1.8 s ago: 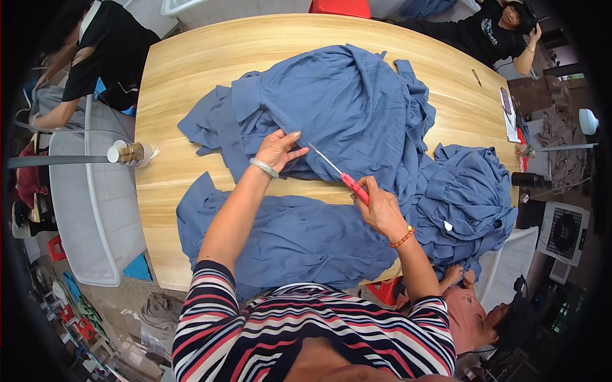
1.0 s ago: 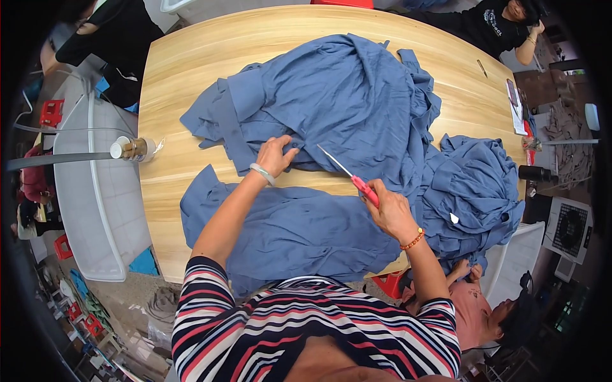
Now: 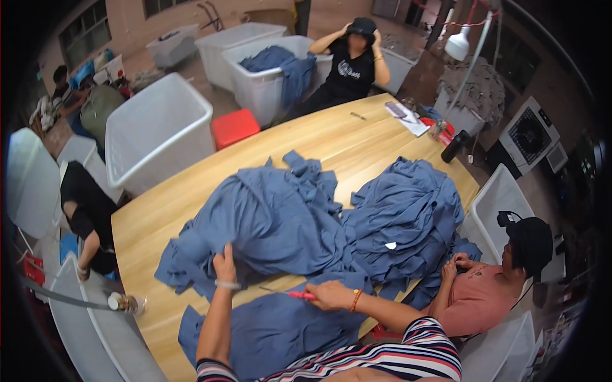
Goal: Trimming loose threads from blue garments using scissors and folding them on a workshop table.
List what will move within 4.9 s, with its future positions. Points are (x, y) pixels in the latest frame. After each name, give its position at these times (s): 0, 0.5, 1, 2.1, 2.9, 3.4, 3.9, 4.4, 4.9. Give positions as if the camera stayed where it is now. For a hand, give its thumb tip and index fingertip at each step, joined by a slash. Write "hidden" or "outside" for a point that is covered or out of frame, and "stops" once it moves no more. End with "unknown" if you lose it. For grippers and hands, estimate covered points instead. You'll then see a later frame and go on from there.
red-handled tool with long metal tip: (297, 294) (334, 319) (374, 342) (250, 199) (274, 233) (242, 284) (243, 254) (246, 263) (272, 276)
blue garment: (268, 220) (247, 303) (287, 333) (261, 324) stops
blue garment: hidden (237, 212) (237, 212) (220, 227) (238, 230) (237, 230) (240, 231) (235, 228) (243, 327)
left hand: (227, 247)/(228, 247) (114, 334)/(118, 319) outside (175, 272)/(171, 268) (209, 254)/(204, 257) (211, 267)/(212, 269) (204, 248)/(205, 250) (195, 249)/(196, 256) (215, 307)/(185, 275)
right hand: (308, 301)/(307, 293) (296, 292)/(289, 279) (383, 336)/(375, 329) (261, 215)/(264, 205) (284, 244)/(285, 235) (259, 285)/(258, 277) (254, 263)/(256, 253) (259, 270)/(258, 260) (280, 278)/(272, 257)

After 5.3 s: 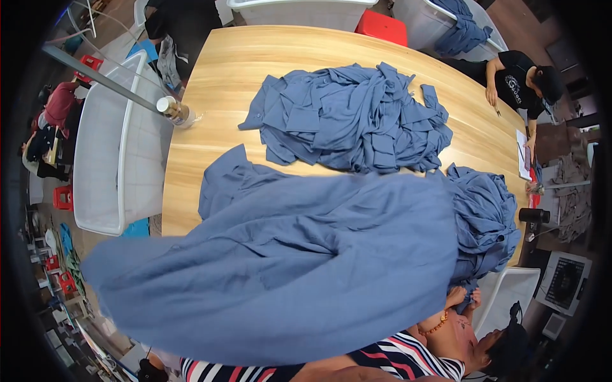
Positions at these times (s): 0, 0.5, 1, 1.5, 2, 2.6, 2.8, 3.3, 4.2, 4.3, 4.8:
red-handled tool with long metal tip: (368, 198) (386, 233) (383, 164) (386, 159) (390, 160) (393, 169) (366, 158) (371, 167) (418, 294) (394, 293) (391, 134)
blue garment: (287, 263) (328, 218) (328, 218) (328, 218) (328, 218) (328, 218) (328, 218) (328, 218) hidden hidden hidden
blue garment: (344, 115) (344, 115) (348, 113) (351, 105) (345, 109) (347, 107) (346, 107) (369, 89) (327, 238) (300, 229) (323, 215)
left hand: (231, 216)/(190, 188) (220, 211)/(192, 204) (316, 97)/(309, 85) (348, 115)/(341, 110) (351, 164)/(346, 165) (338, 126)/(338, 126) (340, 128)/(341, 127) (360, 114)/(367, 90) (122, 290)/(122, 255) (173, 260)/(174, 254) (289, 195)/(280, 172)
right hand: (392, 300)/(392, 280) (396, 249)/(394, 239) (388, 179)/(389, 172) (392, 172)/(396, 168) (394, 175)/(398, 168) (397, 183)/(404, 180) (378, 174)/(386, 170) (372, 176)/(375, 167) (417, 295)/(417, 276) (409, 299)/(407, 282) (376, 154)/(392, 155)

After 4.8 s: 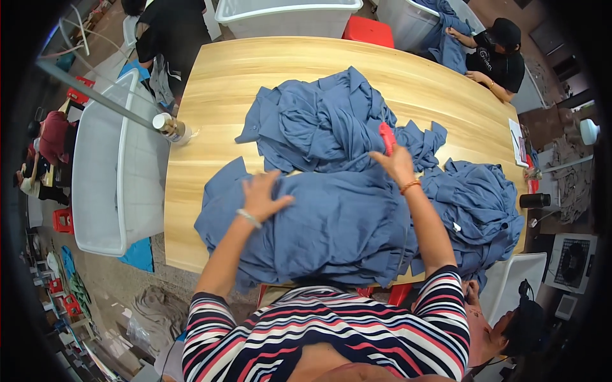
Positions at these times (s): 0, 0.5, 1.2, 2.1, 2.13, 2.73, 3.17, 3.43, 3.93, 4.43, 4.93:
red-handled tool with long metal tip: (386, 135) (399, 83) (396, 93) (448, 93) (445, 98) (393, 130) (374, 144) (363, 131) (340, 178) (416, 135) (347, 211)
blue garment: (325, 122) (344, 104) (326, 99) (364, 89) (363, 94) (360, 111) (362, 118) (367, 122) (350, 129) (351, 149) (293, 234)
left hand: (290, 203)/(279, 181) (316, 161)/(311, 138) (227, 98)/(228, 95) (293, 63)/(296, 65) (303, 73)/(305, 76) (321, 83)/(327, 92) (336, 119)/(337, 120) (334, 118)/(331, 121) (307, 134)/(305, 135) (317, 201)/(330, 201) (215, 270)/(213, 256)
right hand: (374, 156)/(389, 155) (403, 116)/(401, 101) (387, 117)/(402, 107) (445, 107)/(452, 119) (443, 111)/(451, 120) (396, 146)/(396, 136) (383, 158)/(386, 148) (371, 149)/(377, 141) (357, 199)/(358, 190) (413, 154)/(417, 134) (356, 225)/(345, 201)

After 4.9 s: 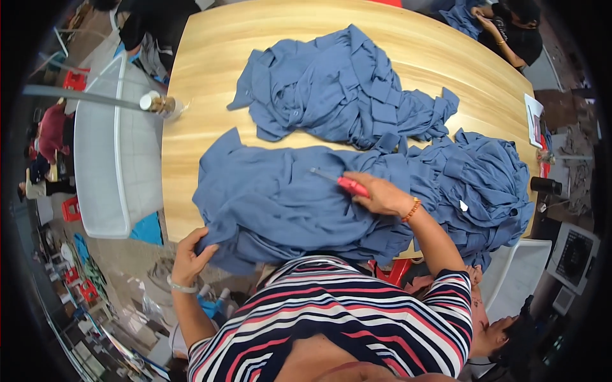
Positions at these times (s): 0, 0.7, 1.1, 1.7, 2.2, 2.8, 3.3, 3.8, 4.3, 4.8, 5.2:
red-handled tool with long metal tip: (347, 183) (445, 217) (379, 169) (343, 172) (346, 152) (325, 137) (437, 177) (505, 210) (365, 110) (438, 127) (372, 106)
blue garment: (292, 205) (328, 227) (323, 211) stops
blue garment: (330, 86) (330, 86) (319, 88) (317, 92) (312, 90) (312, 88) (384, 145) (487, 189) (484, 168) stops
blue garment: hidden hidden hidden hidden hidden hidden (296, 81) (296, 81) (325, 93) (349, 88) (335, 87)
left hand: (210, 248)/(208, 233) (231, 249)/(219, 245) (298, 130)/(289, 121) (300, 134)/(296, 130) (290, 113)/(299, 113) (294, 124)/(288, 130) (402, 253)/(415, 244) (355, 154)/(357, 135) (261, 92)/(263, 88) (291, 82)/(277, 66) (295, 88)/(288, 80)
right hand: (357, 199)/(346, 173) (448, 240)/(452, 223) (390, 186)/(390, 173) (356, 185)/(358, 178) (357, 165)/(354, 153) (338, 153)/(342, 144) (382, 126)/(384, 116) (494, 218)/(497, 214) (372, 129)/(377, 114) (437, 140)/(442, 131) (373, 121)/(381, 112)

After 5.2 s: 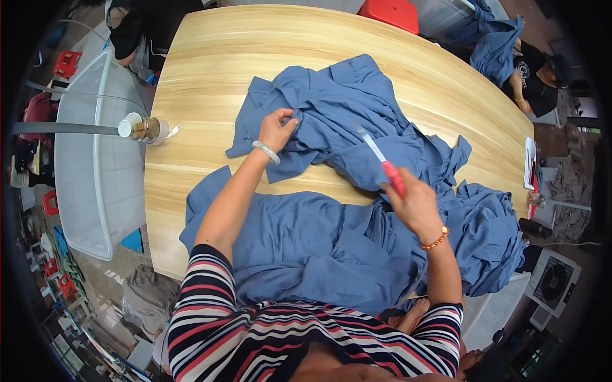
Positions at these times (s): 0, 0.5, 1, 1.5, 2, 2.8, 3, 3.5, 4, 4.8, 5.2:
red-handled tool with long metal tip: (388, 169) (347, 182) (345, 198) (350, 179) (345, 196) (475, 253) (491, 260) (357, 166) (413, 186) (461, 197) (468, 158)
blue garment: (344, 129) (344, 130) (342, 131) (339, 127) (350, 131) (500, 236) (483, 239) (489, 246) stops
blue garment: hidden hidden hidden hidden hidden (358, 156) (358, 156) (334, 135) (351, 157) (401, 193) (370, 142)
left hand: (298, 123)/(291, 112) (286, 132)/(282, 121) (292, 152)/(293, 148) (289, 117)/(284, 117) (288, 142)/(281, 148) (425, 289)/(448, 274) (333, 173)/(335, 151) (258, 139)/(262, 129) (281, 120)/(279, 90) (296, 164)/(305, 158) (203, 99)/(204, 95)
right hand: (387, 187)/(396, 177) (355, 199)/(362, 187) (350, 217)/(358, 208) (353, 199)/(357, 182) (351, 212)/(358, 198) (500, 282)/(496, 285) (483, 260)/(483, 261) (359, 184)/(372, 172) (408, 203)/(409, 189) (450, 214)/(452, 199) (458, 168)/(459, 163)

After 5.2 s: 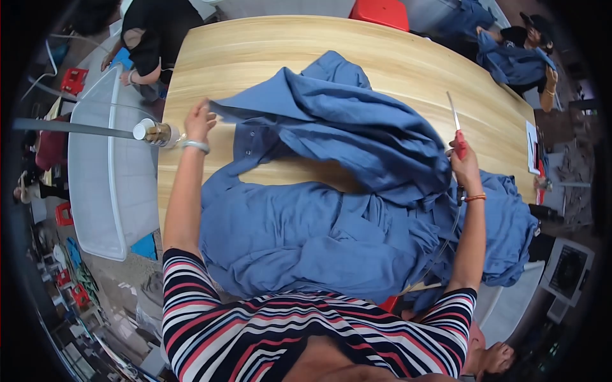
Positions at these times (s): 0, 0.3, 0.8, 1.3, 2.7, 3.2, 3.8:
red-handled tool with long metal tip: (459, 139) (412, 147) (394, 160) (366, 165) (325, 128) (337, 163) (387, 148)
blue garment: (354, 129) (344, 128) (328, 117) (337, 121) (330, 116) (331, 114) (338, 117)
left hand: (204, 106)/(205, 104) (274, 116)/(271, 101) (237, 48)/(237, 50) (275, 110)/(260, 104) (291, 111)/(289, 112) (261, 137)/(261, 129) (264, 108)/(266, 104)
right hand: (450, 150)/(451, 146) (407, 160)/(411, 151) (389, 173)/(392, 164) (365, 178)/(370, 167) (327, 143)/(340, 138) (336, 177)/(344, 169) (380, 170)/(392, 151)

